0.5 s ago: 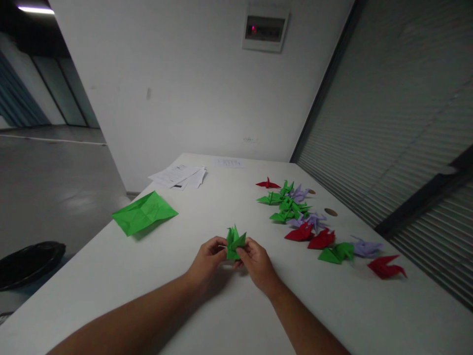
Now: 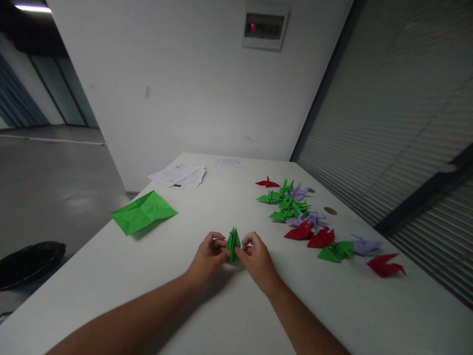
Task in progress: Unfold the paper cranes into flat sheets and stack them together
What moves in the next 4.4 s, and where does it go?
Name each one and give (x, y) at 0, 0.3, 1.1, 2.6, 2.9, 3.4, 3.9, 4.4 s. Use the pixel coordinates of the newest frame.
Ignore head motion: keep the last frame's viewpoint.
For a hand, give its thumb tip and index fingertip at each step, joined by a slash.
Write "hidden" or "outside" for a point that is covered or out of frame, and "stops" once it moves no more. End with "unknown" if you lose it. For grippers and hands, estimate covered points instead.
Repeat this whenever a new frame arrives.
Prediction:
green paper crane: (234, 246) (232, 248) (233, 250) (226, 254) (226, 254) (229, 261) (226, 259) (224, 252)
left hand: (233, 252)/(225, 241) (237, 257)/(227, 249) (230, 246)/(235, 250) (232, 250)/(229, 246) (231, 247)/(228, 246) (237, 255)/(235, 255) (233, 249)/(230, 252) (225, 241)/(221, 242)
right hand: (234, 247)/(244, 246) (231, 252)/(234, 253) (234, 252)/(236, 253) (236, 264)/(225, 249) (238, 257)/(225, 248) (237, 262)/(230, 253) (240, 259)/(232, 249) (236, 263)/(235, 267)

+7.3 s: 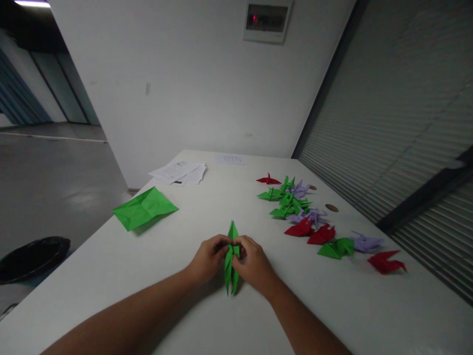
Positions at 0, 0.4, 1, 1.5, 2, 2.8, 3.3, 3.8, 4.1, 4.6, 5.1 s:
green paper crane: (233, 256) (231, 259) (235, 253) (234, 246) (233, 257) (234, 253) (232, 253) stops
left hand: (231, 248)/(234, 246) (225, 253)/(236, 252) (228, 256)/(227, 247) (232, 246)/(229, 247) (231, 256)/(229, 259) (232, 253)/(222, 246) (230, 251)/(220, 242) (229, 253)/(232, 243) (228, 250)/(224, 242) (229, 252)/(228, 240) (229, 248)/(229, 240)
right hand: (237, 256)/(232, 247) (238, 260)/(239, 254) (244, 256)/(237, 247) (234, 247)/(236, 244) (237, 254)/(236, 260) (230, 255)/(232, 246) (231, 254)/(230, 248) (233, 250)/(239, 248) stops

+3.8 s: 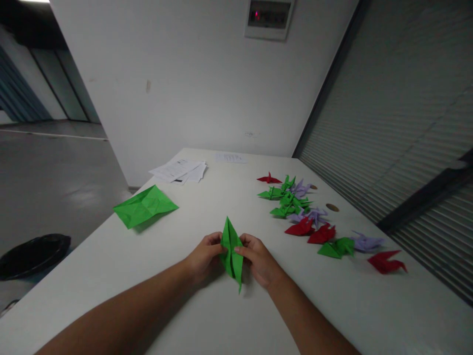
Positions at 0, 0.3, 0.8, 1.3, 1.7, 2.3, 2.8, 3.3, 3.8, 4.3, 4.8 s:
green paper crane: (231, 251) (231, 253) (231, 252) (229, 250) (229, 250) (230, 251) (233, 248) (233, 243) (234, 241) (234, 232) (232, 232)
left hand: (229, 251)/(232, 242) (228, 248)/(224, 240) (229, 250)/(228, 239) (229, 246)/(229, 238) (227, 242)/(228, 238) (230, 246)/(227, 241) (229, 238)/(218, 238) (230, 241)/(222, 239) (231, 248)/(229, 242) (229, 253)/(233, 238) (233, 253)/(230, 231)
right hand: (233, 248)/(239, 246) (232, 247)/(241, 248) (231, 246)/(241, 248) (231, 247)/(241, 249) (231, 245)/(241, 249) (233, 244)/(243, 248) (236, 240)/(244, 239) (233, 248)/(237, 240) (244, 251)/(241, 243) (240, 244)/(244, 247) (240, 244)/(243, 247)

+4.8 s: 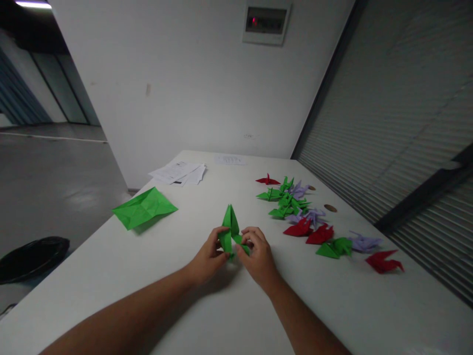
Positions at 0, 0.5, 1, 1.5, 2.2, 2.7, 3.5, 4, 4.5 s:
left hand: (232, 254)/(229, 232) (227, 244)/(221, 229) (225, 237)/(221, 230) (221, 233)/(217, 230) (219, 233)/(217, 227) (217, 231)/(215, 226) stops
right hand: (239, 245)/(242, 247) (237, 258)/(229, 249) (233, 259)/(232, 260) (232, 256)/(232, 257) (234, 255)/(233, 257) (238, 247)/(241, 248) (242, 244)/(246, 247) (239, 238)/(249, 240) (239, 237)/(248, 236)

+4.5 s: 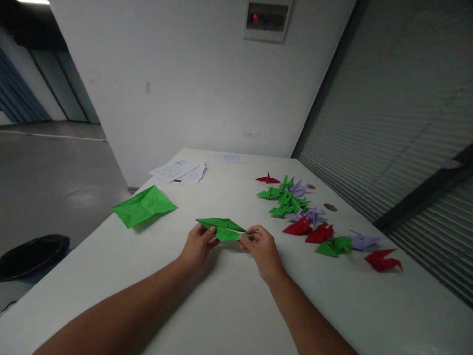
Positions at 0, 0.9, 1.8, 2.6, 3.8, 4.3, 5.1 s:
green paper crane: (222, 229) (220, 228) (220, 228) (229, 244) (234, 251) stops
left hand: (217, 227)/(216, 223) (214, 225)/(212, 223) (214, 225)/(213, 223) (224, 235)/(211, 235) (222, 254)/(235, 247) (228, 250)/(225, 250) (219, 249)/(226, 254)
right hand: (239, 235)/(248, 234) (240, 238)/(245, 236) (243, 233)/(247, 234) (238, 242)/(239, 241) (244, 247)/(242, 249) (245, 245)/(243, 248) (250, 238)/(248, 242)

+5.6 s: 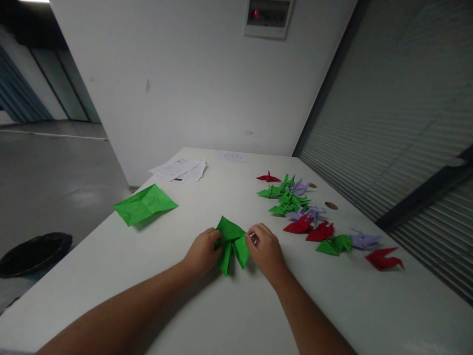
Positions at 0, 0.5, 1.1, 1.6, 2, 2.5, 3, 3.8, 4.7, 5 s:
green paper crane: (231, 243) (224, 234) (225, 235) (229, 236) (229, 236) (229, 234) (231, 229) stops
left hand: (218, 248)/(223, 247) (219, 241)/(219, 234) (223, 245)/(222, 238) (225, 248)/(224, 241) (219, 246)/(221, 240) (215, 242)/(220, 236) (219, 237)/(219, 233) (220, 237)/(221, 218) (219, 232)/(218, 229) (218, 230)/(219, 230)
right hand: (250, 235)/(248, 238) (251, 229)/(245, 231) (235, 244)/(236, 234) (250, 230)/(248, 233) (242, 234)/(249, 230) (244, 242)/(244, 239) (247, 230)/(256, 228) (249, 237)/(249, 228) (249, 240)/(248, 232) (253, 239)/(250, 235)

